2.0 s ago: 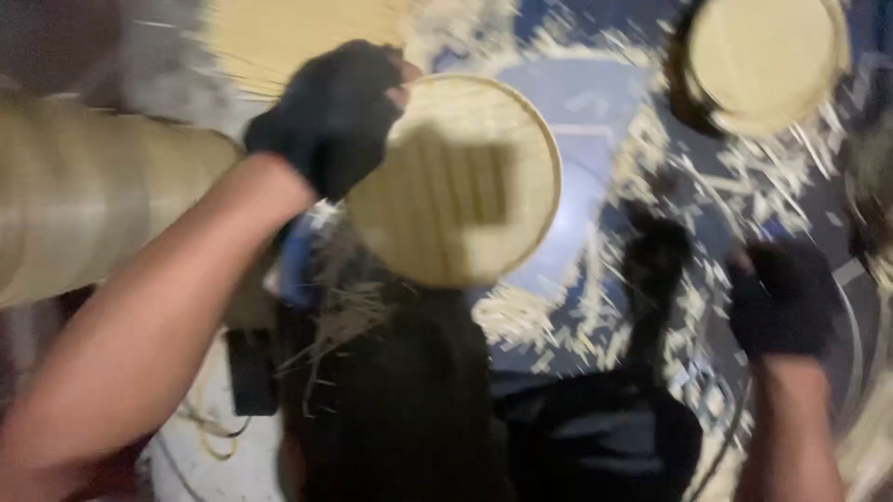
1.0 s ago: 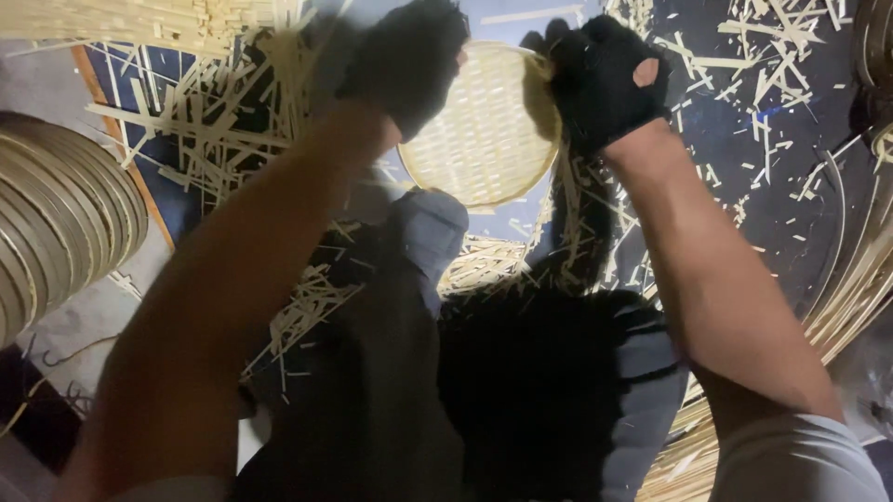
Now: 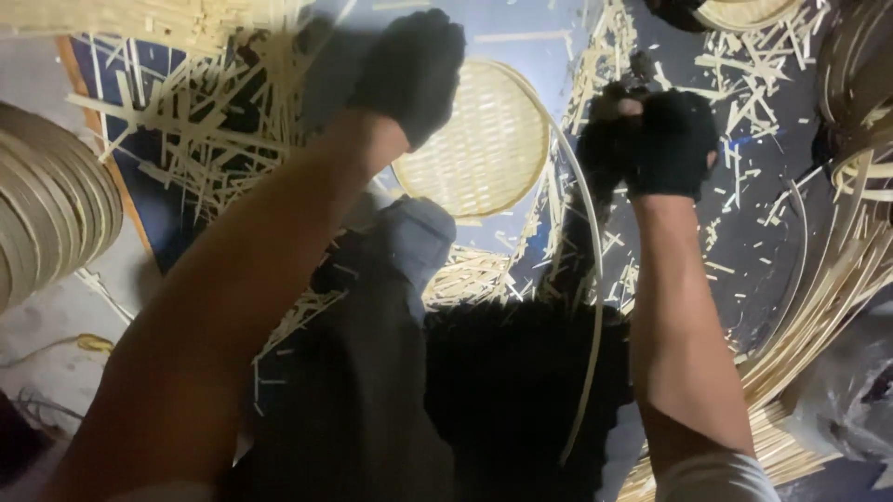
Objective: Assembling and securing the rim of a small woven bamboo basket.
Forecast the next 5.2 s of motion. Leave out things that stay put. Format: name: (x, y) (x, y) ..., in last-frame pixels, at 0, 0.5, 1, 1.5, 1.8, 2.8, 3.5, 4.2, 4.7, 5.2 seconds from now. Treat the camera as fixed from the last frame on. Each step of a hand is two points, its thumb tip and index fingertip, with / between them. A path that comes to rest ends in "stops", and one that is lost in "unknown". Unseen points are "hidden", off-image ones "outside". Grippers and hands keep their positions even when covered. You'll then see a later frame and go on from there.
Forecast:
round woven bamboo basket: (469, 138) (465, 138) (458, 141) (466, 131) (458, 131) (479, 135) (481, 138) (480, 143) (492, 137) (492, 139)
long thin bamboo strip: (593, 230) (588, 239) (581, 236) (651, 100) (658, 102) (612, 163) (571, 103) (563, 169) (570, 133) (570, 128)
black binder clip: (621, 95) (491, 42) (473, 48) hidden hidden hidden (411, 170) (431, 200) (463, 214) (473, 215)
left hand: (449, 65)/(449, 54) (433, 55)/(440, 49) (435, 62)/(445, 54) (441, 83)/(417, 52) (434, 55)/(439, 42) (467, 68)/(442, 49) (457, 71)/(465, 60) (440, 102)/(447, 89) (479, 60)/(478, 47) (468, 72)/(468, 64)
right hand: (628, 99)/(632, 129) (484, 56)/(498, 52) (481, 67)/(471, 53) (514, 55)/(504, 53) (524, 50)/(527, 41) (503, 59)/(501, 46) (499, 73)/(499, 57) (537, 87)/(543, 88) (505, 67)/(513, 52) (572, 122)/(570, 140)

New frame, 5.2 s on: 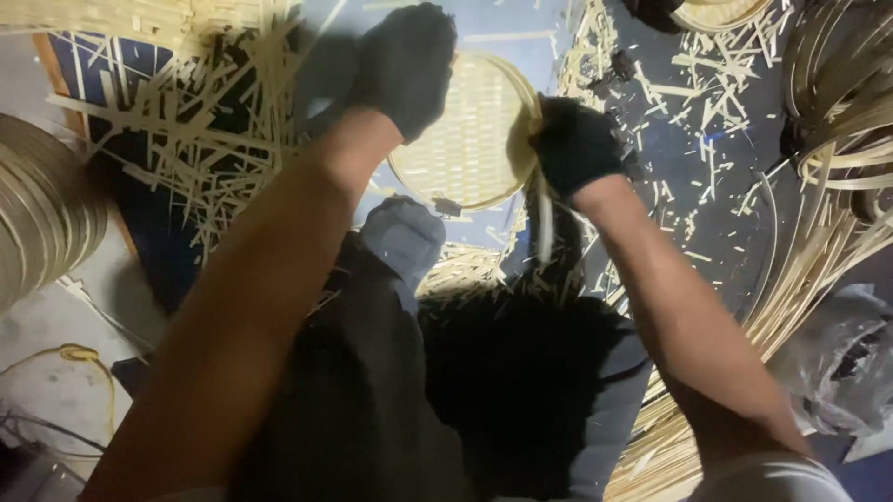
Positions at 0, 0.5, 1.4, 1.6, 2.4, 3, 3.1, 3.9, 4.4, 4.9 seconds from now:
round woven bamboo basket: (463, 131) (461, 136) (453, 129) (463, 147) (454, 129) (448, 130) (448, 130) (449, 128) (451, 126) (451, 109)
long thin bamboo strip: (539, 119) (534, 139) (496, 65) (532, 174) (522, 154) hidden hidden hidden hidden hidden
black binder clip: (448, 206) (498, 199) (515, 165) hidden hidden hidden (509, 60) (500, 60) (483, 57) (486, 35)
left hand: (438, 65)/(437, 56) (436, 82)/(403, 66) (424, 77)/(423, 69) (420, 97)/(410, 84) (438, 52)/(432, 37) (432, 51)/(432, 48) (434, 50)/(435, 49) (433, 64)/(435, 59) (425, 59)/(421, 59) (392, 128)/(399, 18)
right hand: (540, 112)/(540, 131) (485, 63)/(488, 57) (513, 86)/(507, 99) (469, 67)/(472, 60) (471, 58)/(476, 50) (505, 85)/(500, 80) (505, 86)/(499, 70) (509, 72)/(507, 60) (520, 117)/(528, 116) (493, 152)/(519, 76)

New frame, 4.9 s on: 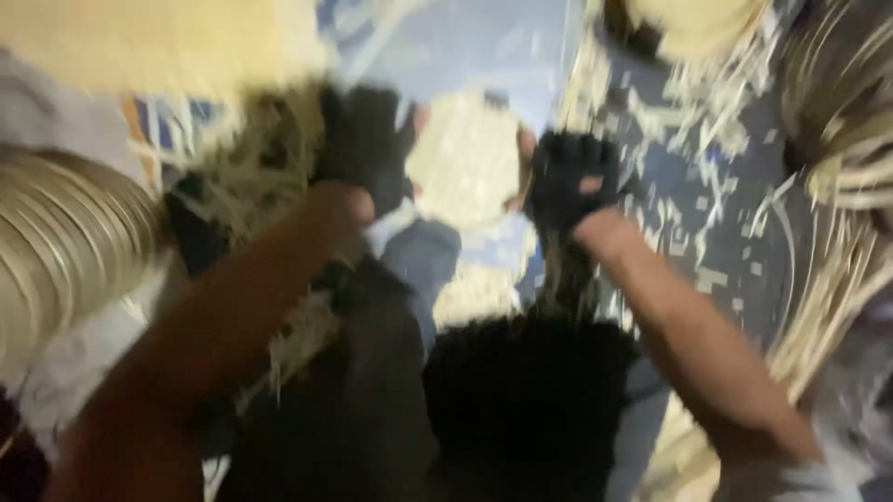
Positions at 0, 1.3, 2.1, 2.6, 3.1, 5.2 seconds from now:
round woven bamboo basket: (469, 159) (459, 145) (478, 93) (477, 62) outside outside
black binder clip: (497, 99) (520, 192) (495, 176) (475, 149) (819, 35) hidden
left hand: (419, 177)/(423, 90) (405, 127)/(404, 124) (445, 169)/(431, 164) (474, 150)/(468, 131) (469, 175)/(463, 143) unknown
right hand: (508, 195)/(527, 130) (539, 125)/(525, 138) (553, 137)/(538, 142) (498, 145)/(496, 140) (866, 7)/(872, 3) unknown

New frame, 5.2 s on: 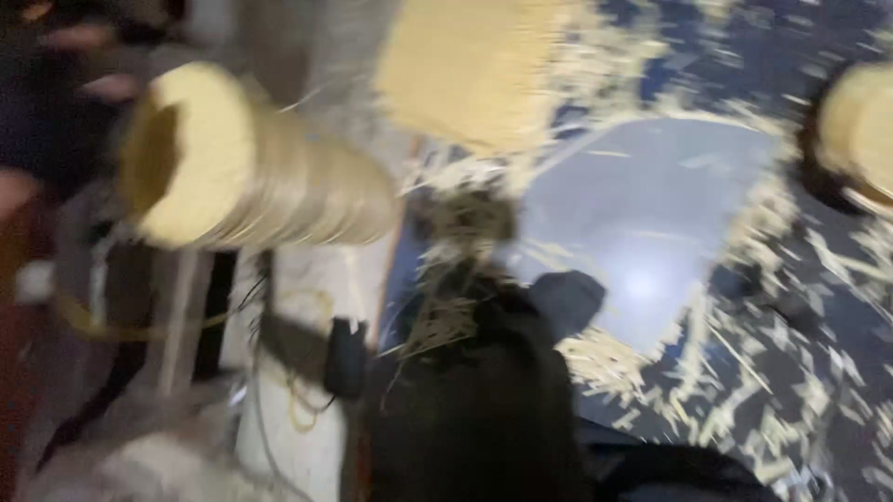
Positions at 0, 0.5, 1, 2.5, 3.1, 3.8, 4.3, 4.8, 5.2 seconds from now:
round woven bamboo basket: (188, 153) (120, 217) (32, 222) (569, 262) (566, 267) stops
long thin bamboo strip: hidden hidden (759, 286) (617, 224) (681, 299) (655, 288) (641, 278) (731, 241) (636, 341)
black binder clip: hidden hidden hidden hidden (705, 230) (577, 204) (571, 201) (573, 194) (553, 220)
left hand: (144, 77)/(134, 49) (70, 151)/(67, 139) (257, 160)/(267, 148) (553, 208)/(549, 203) (557, 211)/(553, 205) (559, 215)/(560, 205) (560, 212)/(560, 205) (557, 214)/(560, 198) (555, 209)/(556, 206)

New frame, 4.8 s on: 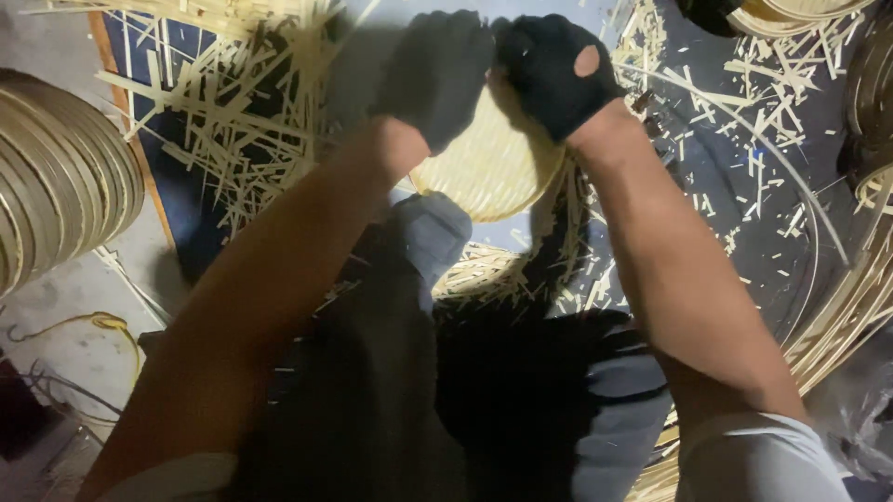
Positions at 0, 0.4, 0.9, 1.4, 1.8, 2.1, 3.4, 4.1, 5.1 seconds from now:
round woven bamboo basket: (487, 144) (477, 140) (502, 155) (493, 158) (489, 152) (520, 167) (495, 164) (486, 158) (494, 158)
long thin bamboo strip: (714, 106) (582, 234) (593, 142) (577, 126) (567, 215) (595, 166) (568, 163) (551, 113) (562, 180)
black binder clip: (500, 33) (473, 82) (445, 135) (420, 181) (424, 181) (480, 235) (534, 227) (541, 211) hidden
left hand: (477, 70)/(479, 40) (471, 57)/(471, 51) (464, 101)/(448, 79) (475, 77)/(475, 70) (468, 83)/(472, 75) (478, 125)/(456, 112) (489, 101)/(469, 82) (473, 85)/(477, 74) (469, 91)/(466, 78)
right hand: (504, 68)/(509, 65) (549, 106)/(558, 113) (528, 78)/(533, 84) (524, 99)/(522, 87) (556, 126)/(555, 146) (534, 101)/(538, 97) (515, 100)/(522, 98) (554, 138)/(555, 139) (530, 108)/(537, 111)

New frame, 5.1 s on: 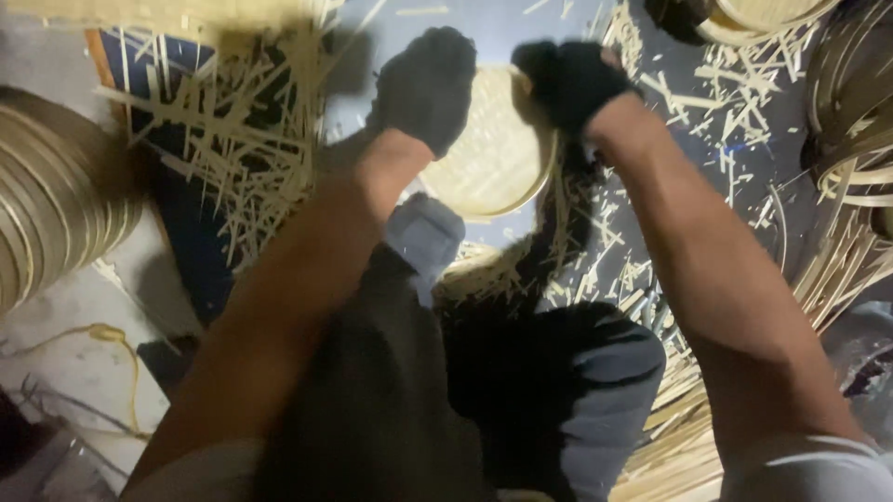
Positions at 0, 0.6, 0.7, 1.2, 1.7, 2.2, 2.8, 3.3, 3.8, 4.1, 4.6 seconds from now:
black binder clip: hidden (529, 71) (540, 82) (533, 76) hidden hidden (504, 67) (513, 79) (531, 49) (492, 69) (495, 73)
left hand: (459, 75)/(455, 63) (464, 80)/(467, 64) (464, 80)/(466, 69) (464, 83)/(466, 74) (460, 88)/(476, 84) (484, 86)/(464, 75) (477, 78)/(466, 68) (421, 157)/(427, 75) (427, 110)/(422, 93) (434, 101)/(441, 94) (432, 99)/(439, 89)
right hand: (517, 92)/(524, 94) (527, 92)/(528, 95) (533, 100)/(531, 106) (530, 104)/(525, 109) (522, 106)/(522, 97) (517, 93)/(522, 94) (513, 76)/(505, 76) (519, 193)/(546, 116) (538, 88)/(549, 80) (495, 79)/(496, 88) (518, 66)/(517, 89)

